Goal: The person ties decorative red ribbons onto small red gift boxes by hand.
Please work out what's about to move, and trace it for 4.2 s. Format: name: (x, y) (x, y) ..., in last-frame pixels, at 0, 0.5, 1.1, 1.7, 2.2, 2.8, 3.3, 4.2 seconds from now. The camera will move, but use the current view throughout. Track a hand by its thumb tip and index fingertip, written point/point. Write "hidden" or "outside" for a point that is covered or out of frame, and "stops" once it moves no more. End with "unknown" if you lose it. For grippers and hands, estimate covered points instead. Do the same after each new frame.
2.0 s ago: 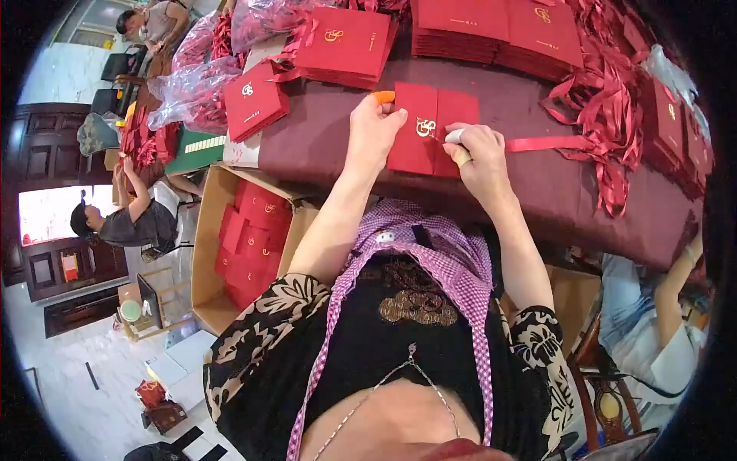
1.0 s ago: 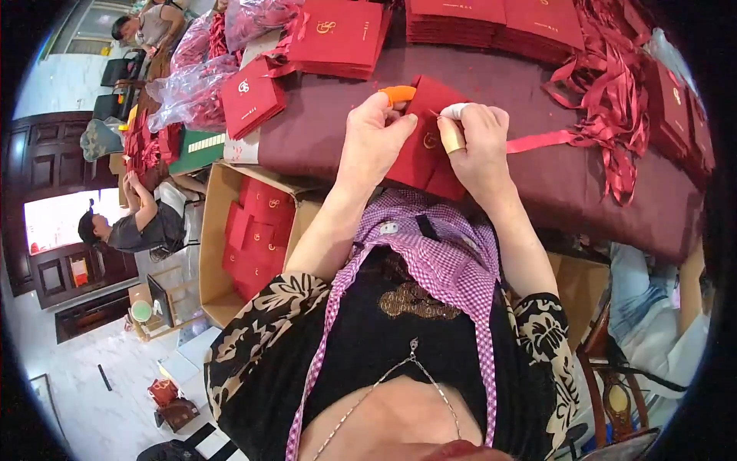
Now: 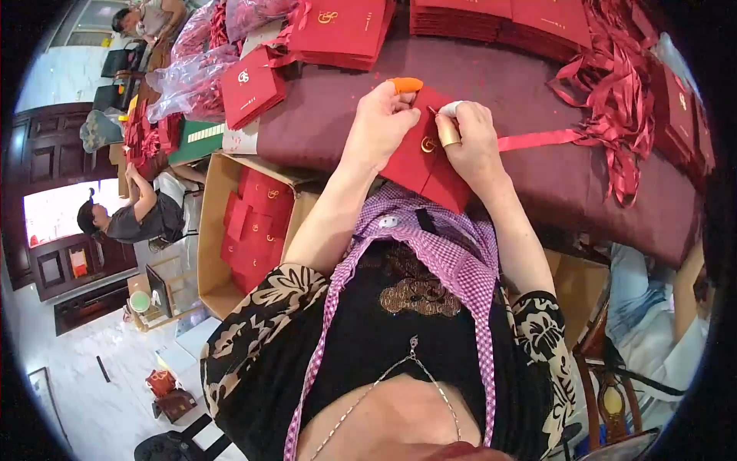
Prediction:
red paper gift bag with gold logo: (430, 148) (430, 150) (429, 150) (434, 151) (434, 152) (432, 148) (431, 151) (447, 149)
red satin ribbon: (527, 141) (528, 141) (526, 141) (535, 143) (537, 145) (529, 147) (526, 147) (551, 143)
right hand: (440, 118)/(447, 116) (444, 117)/(451, 116) (441, 123)/(447, 121) (437, 118)/(441, 117) (427, 121)/(432, 118) (434, 117)/(441, 118) (435, 116)/(443, 117) (445, 107)/(451, 100)

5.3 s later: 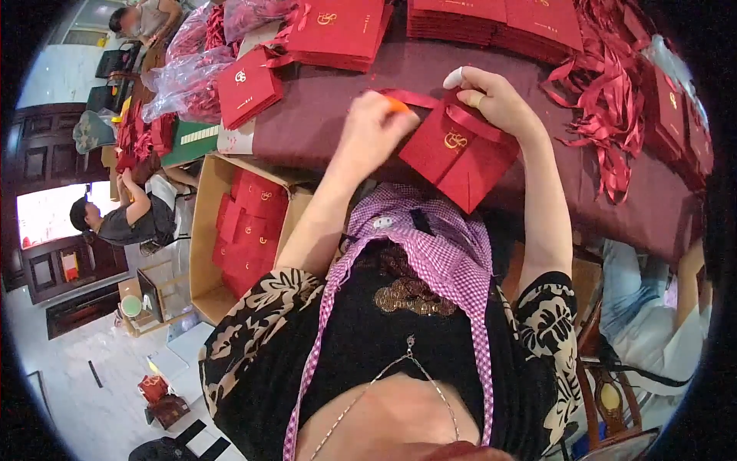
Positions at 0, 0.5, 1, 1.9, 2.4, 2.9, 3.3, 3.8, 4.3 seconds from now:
red paper gift bag with gold logo: (459, 150) (466, 146) (465, 147) (470, 140) (463, 131) (464, 128) (464, 125) (464, 126) (467, 121)
red satin ribbon: (461, 115) (468, 117) (477, 114) (478, 103) (472, 114) (467, 113) (468, 109) stops
left hand: (408, 120)/(400, 110) (424, 131)/(415, 122) (421, 126)/(413, 120) (422, 134)/(423, 114) (422, 134)/(426, 115) (428, 136)/(436, 114) stops
right hand: (462, 96)/(451, 86) (501, 91)/(497, 79) (539, 140)/(540, 138) (557, 137)/(565, 121) (463, 152)/(466, 144) (454, 151)/(455, 142) (456, 143)/(461, 141) (454, 142)/(459, 142) (451, 137)/(457, 139)

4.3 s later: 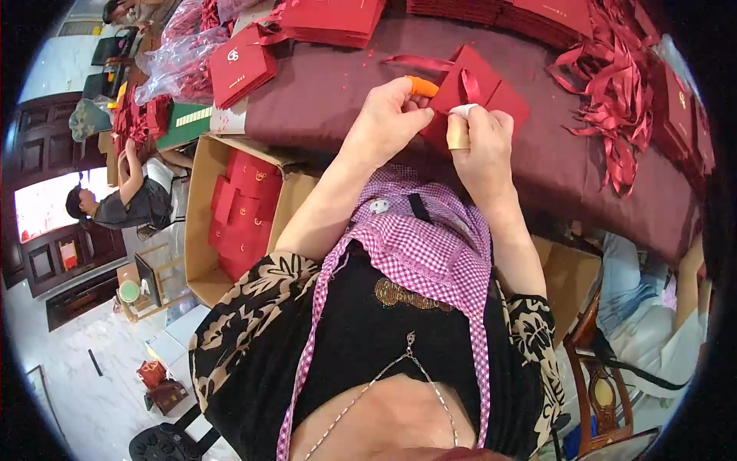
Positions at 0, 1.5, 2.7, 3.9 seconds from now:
red paper gift bag with gold logo: (470, 101) (478, 93) (451, 119) (457, 164)
red satin ribbon: (470, 84) (460, 84) (412, 64) (413, 96)
left hand: (429, 115)/(433, 92) (424, 106)/(431, 93) (428, 108)/(433, 96) (376, 78)/(377, 66)
right hand: (452, 117)/(459, 119) (442, 122)/(448, 120) (463, 99)/(454, 78) (480, 121)/(479, 119)

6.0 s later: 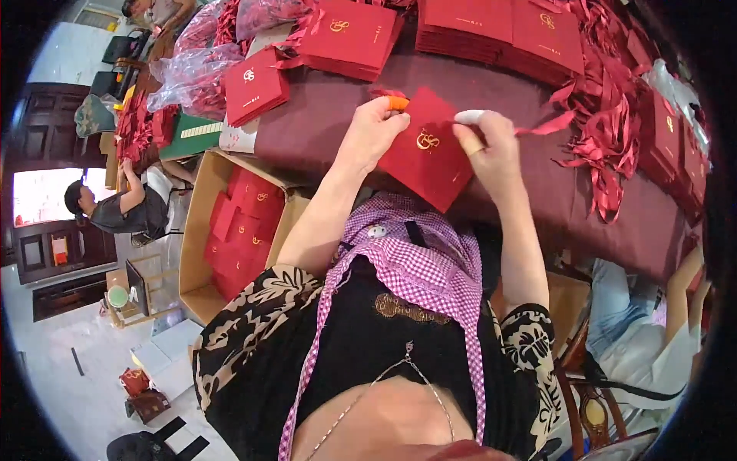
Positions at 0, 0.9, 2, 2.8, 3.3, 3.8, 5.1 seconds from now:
red paper gift bag with gold logo: (431, 150) (424, 158) (438, 167) (450, 179) (453, 172) (457, 149) (457, 130)
red satin ribbon: (387, 92) hidden (414, 97) (392, 149) (382, 119) (376, 110) (380, 104)
red satin ribbon: (546, 127) (528, 132) (532, 132) (410, 110) (430, 113) (470, 113) (452, 112)
left hand: (407, 117)/(411, 107) (415, 126)/(420, 112) (421, 125)/(426, 115) (357, 85)/(357, 84) (428, 157)/(416, 151) (428, 134)/(419, 130) (422, 147)/(428, 125)
right hand: (459, 128)/(464, 121) (435, 121)/(446, 125) (449, 127)/(450, 122) (470, 119)/(454, 116) (476, 116)/(467, 103) (525, 146)/(527, 142) (448, 151)/(449, 144)

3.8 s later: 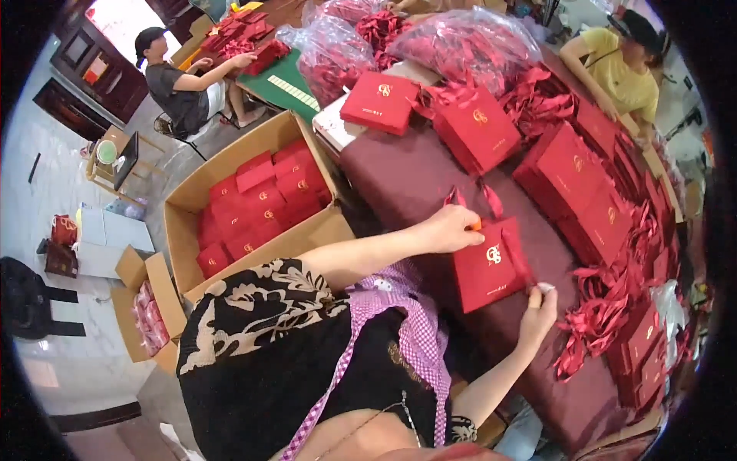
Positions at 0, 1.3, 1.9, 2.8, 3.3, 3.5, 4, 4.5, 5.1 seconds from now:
red paper gift bag with gold logo: (491, 264) (502, 252) (504, 252) (505, 248) (507, 247) (508, 246) (511, 250) (517, 254) (488, 277)
red satin ribbon: (454, 196) (463, 195) (465, 195) (465, 195) (467, 194) (468, 194) (464, 195) (480, 202) hidden
red satin ribbon: (511, 242) (508, 237) (507, 240) (512, 237) (512, 238) (513, 238) (505, 237) (511, 238) (503, 220)
left hand: (479, 241)/(473, 232) (469, 247)/(482, 233) (468, 248)/(484, 235) (470, 246)/(481, 233) (469, 245)/(481, 233) (471, 244)/(482, 234) (470, 241)/(472, 234) (472, 240)/(482, 236) (477, 252)/(488, 246)
right hand: (535, 290)/(538, 288) (486, 263)/(490, 258) (486, 260)/(490, 258) (487, 256)/(494, 253) (488, 255)/(491, 253) (487, 255)/(490, 254) (475, 255)/(480, 254) (488, 256)/(491, 254) (497, 261)/(506, 249)

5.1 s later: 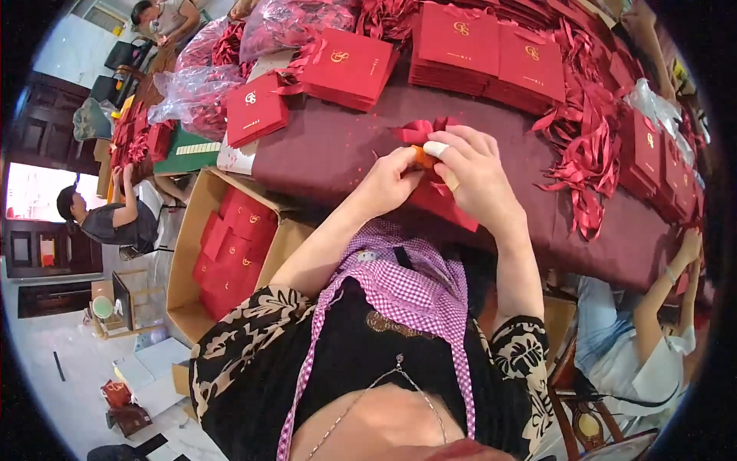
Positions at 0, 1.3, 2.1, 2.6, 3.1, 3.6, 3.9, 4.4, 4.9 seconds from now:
red paper gift bag with gold logo: (442, 191) (456, 211) (373, 66) (338, 55) (357, 68) (357, 70) (349, 63) stops
red satin ribbon: (421, 129) (421, 158) (346, 37) (314, 48) hidden hidden hidden hidden hidden
left hand: (421, 174)/(428, 162) (414, 174)/(416, 152) (330, 61)/(330, 28) (306, 67)/(311, 54) (349, 66)/(349, 50) (341, 66)/(340, 52) (325, 49)/(328, 37) (229, 82)/(230, 90) (258, 99)/(254, 101)
right hand: (439, 171)/(438, 155) (454, 168)/(456, 167) (447, 92)/(415, 65) (378, 69)/(361, 57) (376, 82)/(364, 72) (479, 132)/(469, 112) (556, 198)/(561, 175) (562, 192)/(564, 183) (544, 177)/(546, 169)

